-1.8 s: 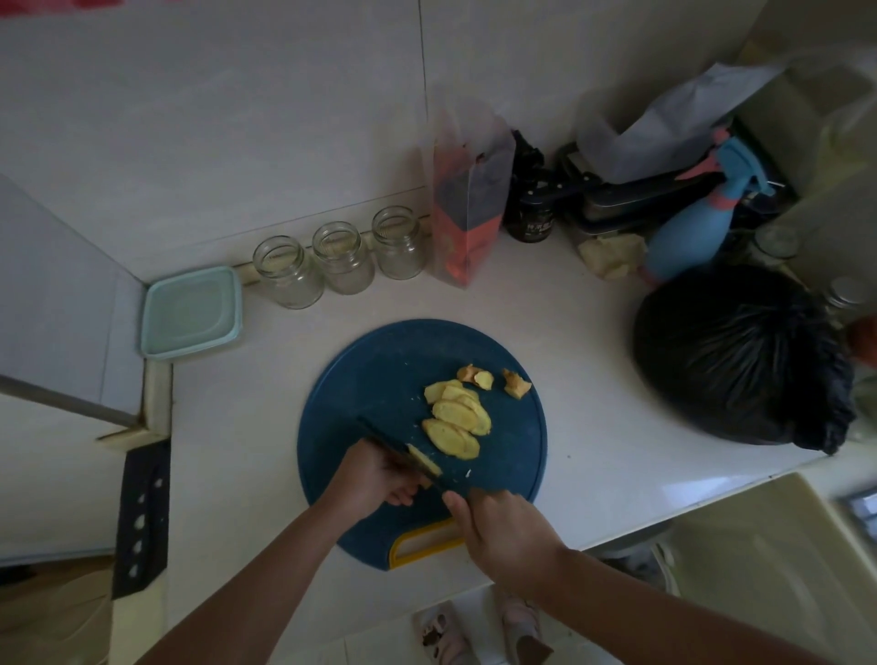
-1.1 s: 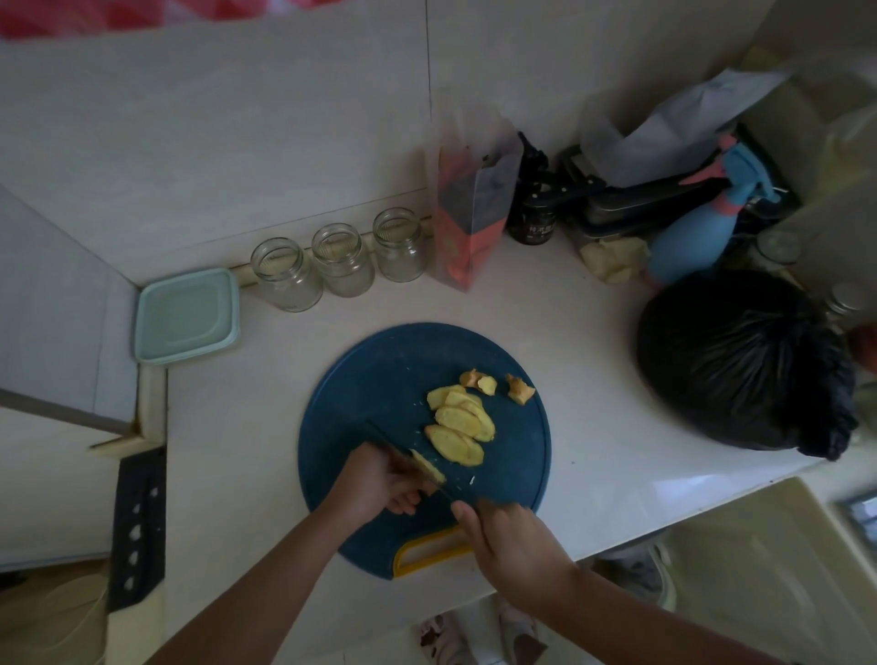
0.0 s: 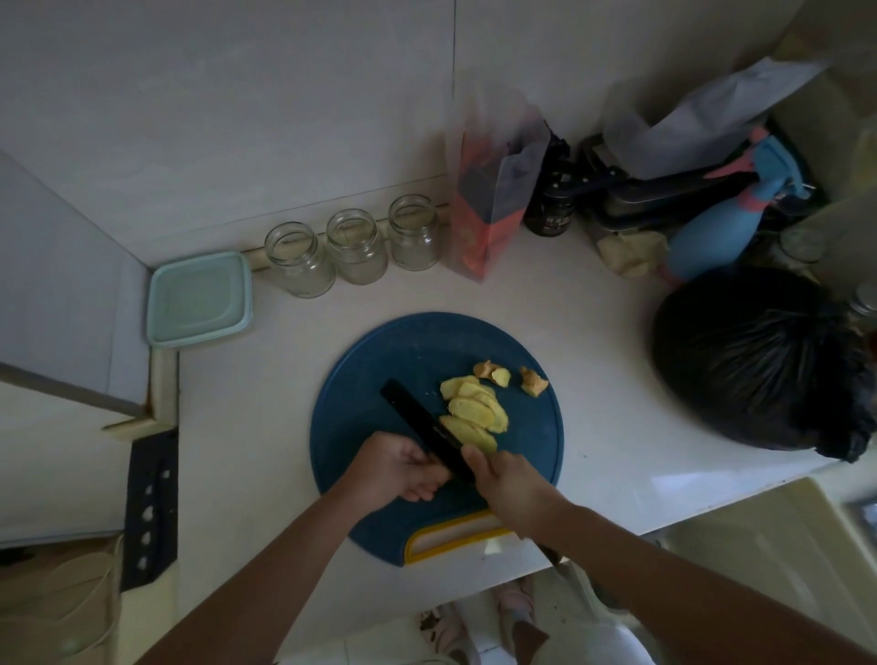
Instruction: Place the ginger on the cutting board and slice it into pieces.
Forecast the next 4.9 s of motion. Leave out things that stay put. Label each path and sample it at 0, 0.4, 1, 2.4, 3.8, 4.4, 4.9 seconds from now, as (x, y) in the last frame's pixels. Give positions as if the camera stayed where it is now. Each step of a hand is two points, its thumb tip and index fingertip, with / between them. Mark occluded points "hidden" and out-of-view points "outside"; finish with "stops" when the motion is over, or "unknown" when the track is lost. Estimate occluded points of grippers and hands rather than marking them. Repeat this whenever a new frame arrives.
black kitchen knife: (436, 436) (436, 453) (450, 472) (433, 463) (449, 485) (444, 472) (451, 471)
right hand: (460, 446)/(482, 491) (472, 476)/(506, 519) (499, 504)/(501, 524) (461, 475)/(491, 519) (494, 509)/(498, 520) (476, 481)/(506, 523) (490, 491)/(518, 533)

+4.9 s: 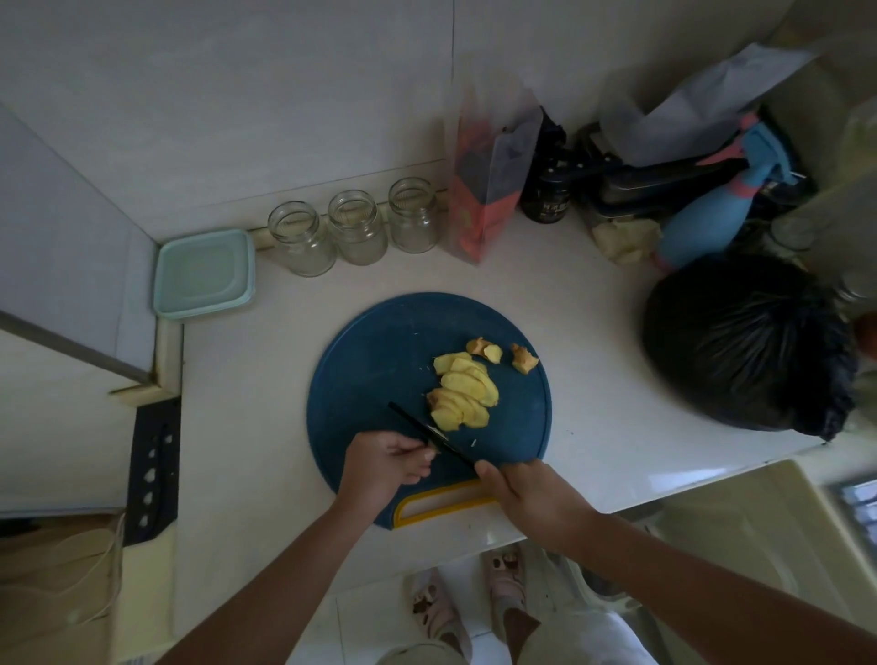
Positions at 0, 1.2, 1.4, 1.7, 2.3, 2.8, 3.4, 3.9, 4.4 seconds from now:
black kitchen knife: (441, 440) (438, 456) (434, 444) (451, 444) (448, 452) (444, 454) (438, 462) stops
left hand: (433, 454)/(425, 448) (429, 454)/(427, 456) (432, 453)/(426, 454) (432, 452)/(427, 453) (434, 453)/(416, 464) stops
right hand: (478, 459)/(504, 501) (466, 470)/(487, 505) (465, 457)/(488, 501) (483, 463)/(507, 508) (489, 471)/(510, 512) (484, 473)/(499, 510) (474, 481)/(490, 521) (470, 487)/(485, 523) (468, 479)/(484, 524)

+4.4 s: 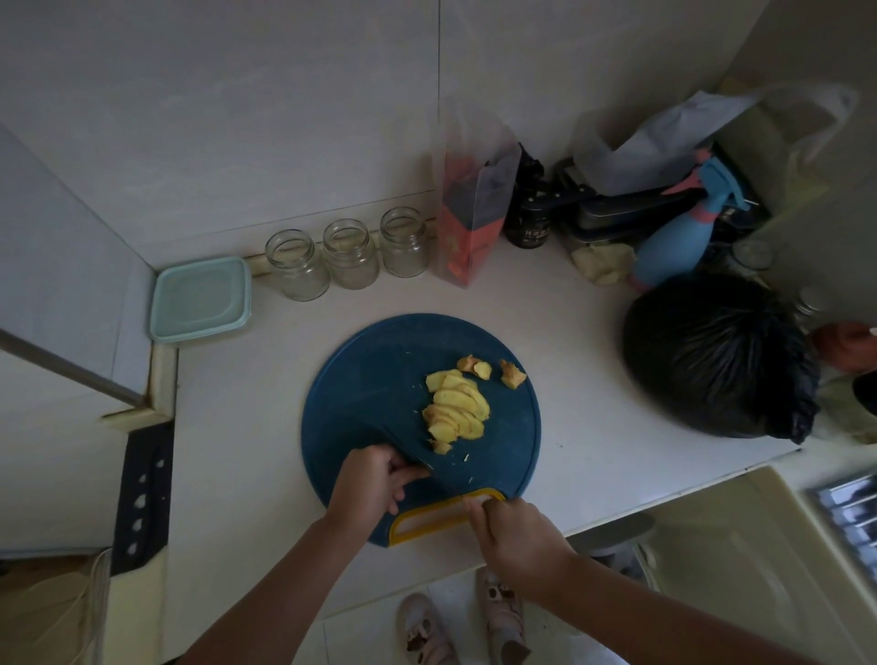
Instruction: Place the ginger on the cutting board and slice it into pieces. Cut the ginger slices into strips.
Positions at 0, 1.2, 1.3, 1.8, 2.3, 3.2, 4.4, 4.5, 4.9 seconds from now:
black kitchen knife: (433, 474) (444, 471) (447, 472) (511, 381) (522, 365) (546, 370) (495, 414) (496, 414) (505, 415)
pile of large ginger slices: (456, 407) (456, 407) (456, 407) (459, 404) (463, 394) (395, 415) stops
small knobby ginger chunk: (474, 366) (474, 366) (474, 366) (474, 366) (474, 366) (479, 368) (480, 421) stops
left hand: (428, 469)/(410, 480) (417, 460)/(396, 469) (413, 463)/(398, 462) (484, 430)/(443, 383) (477, 411)/(457, 385) (473, 376)/(483, 348) (474, 426)/(476, 417) (479, 428)/(477, 420) (476, 432)/(475, 427)
right hand: (462, 491)/(480, 536) (477, 481)/(491, 522) (482, 483)/(504, 528) (545, 401)/(556, 450) (553, 395)/(563, 444) (573, 394)/(575, 447) (526, 432)/(543, 481) (527, 431)/(545, 483) (538, 428)/(558, 478)

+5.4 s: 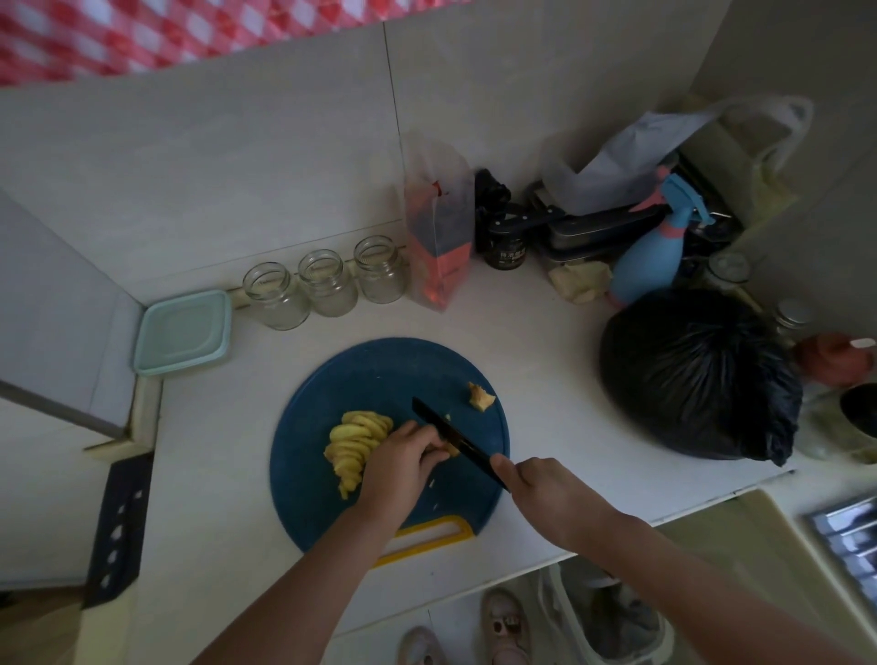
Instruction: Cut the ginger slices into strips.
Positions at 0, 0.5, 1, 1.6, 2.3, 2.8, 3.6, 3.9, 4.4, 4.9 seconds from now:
black kitchen knife: (462, 443) (461, 444) (453, 437) (456, 426) (449, 436) (443, 436) (433, 415) (443, 423) (442, 432) (435, 437)
right hand: (491, 451)/(520, 500) (494, 453)/(516, 497) (478, 445)/(495, 490) (481, 430)/(499, 481) (475, 445)/(503, 493) (471, 450)/(492, 494) (457, 418)/(483, 467) (465, 424)/(495, 470) (465, 436)/(493, 483) (465, 447)/(479, 487)

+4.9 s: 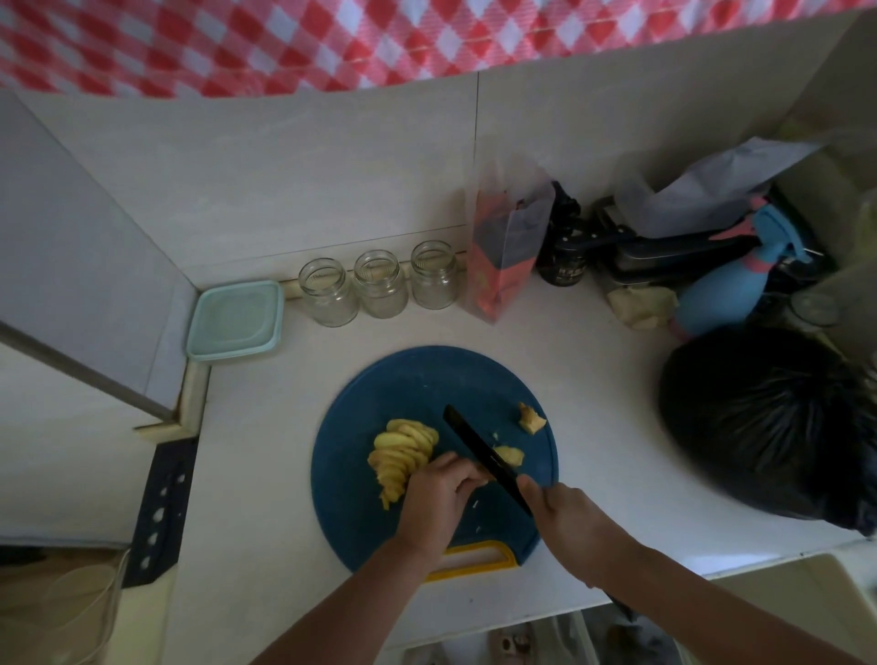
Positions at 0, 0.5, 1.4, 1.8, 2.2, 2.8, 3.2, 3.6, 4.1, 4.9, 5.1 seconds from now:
black kitchen knife: (489, 459) (476, 452) (488, 450) (482, 452) (481, 456) (475, 451) (473, 456) (477, 446) (485, 454) stops
left hand: (479, 481)/(481, 482) (482, 481)/(483, 480) (478, 481)/(477, 479) (480, 479)/(481, 474) (479, 480)/(481, 476) (482, 475)/(463, 485) (460, 488)/(461, 494) (480, 483)/(480, 473) (476, 481)/(479, 473) (472, 483)/(463, 495) (472, 484)/(457, 501)
right hand: (520, 474)/(533, 519) (504, 470)/(514, 518) (513, 453)/(533, 508) (509, 469)/(527, 514) (509, 473)/(536, 522) (502, 466)/(521, 516) (503, 472)/(511, 514) (504, 461)/(512, 507) (514, 468)/(526, 522) (509, 468)/(521, 523) (507, 466)/(517, 520)

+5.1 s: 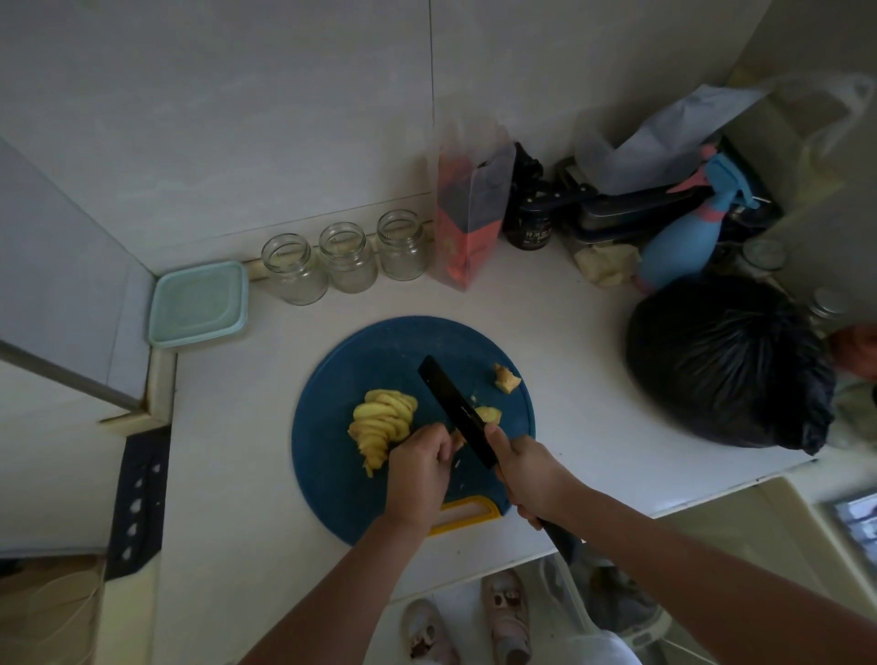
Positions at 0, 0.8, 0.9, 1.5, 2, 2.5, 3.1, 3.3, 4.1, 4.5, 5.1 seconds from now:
black kitchen knife: (460, 413) (456, 415) (460, 421) (461, 412) (463, 415) (465, 411) (462, 406) (458, 403) (506, 380) (511, 372) (512, 379)
left hand: (454, 445)/(439, 462) (450, 433)/(449, 422) (450, 434)/(449, 423) (450, 427)/(435, 418) (450, 426)/(439, 425) (454, 425)/(440, 430) (451, 420)/(450, 432) (450, 421)/(446, 435) (479, 438)/(456, 419) (496, 451)/(493, 446) (475, 421)/(477, 387)
right hand: (485, 423)/(498, 473) (481, 427)/(494, 477) (487, 434)/(499, 486) (488, 423)/(502, 477) (486, 436)/(502, 484) (484, 430)/(486, 485) (480, 424)/(478, 477) (474, 419)/(471, 470) (531, 401)/(530, 456) (534, 391)/(536, 447) (536, 403)/(539, 458)

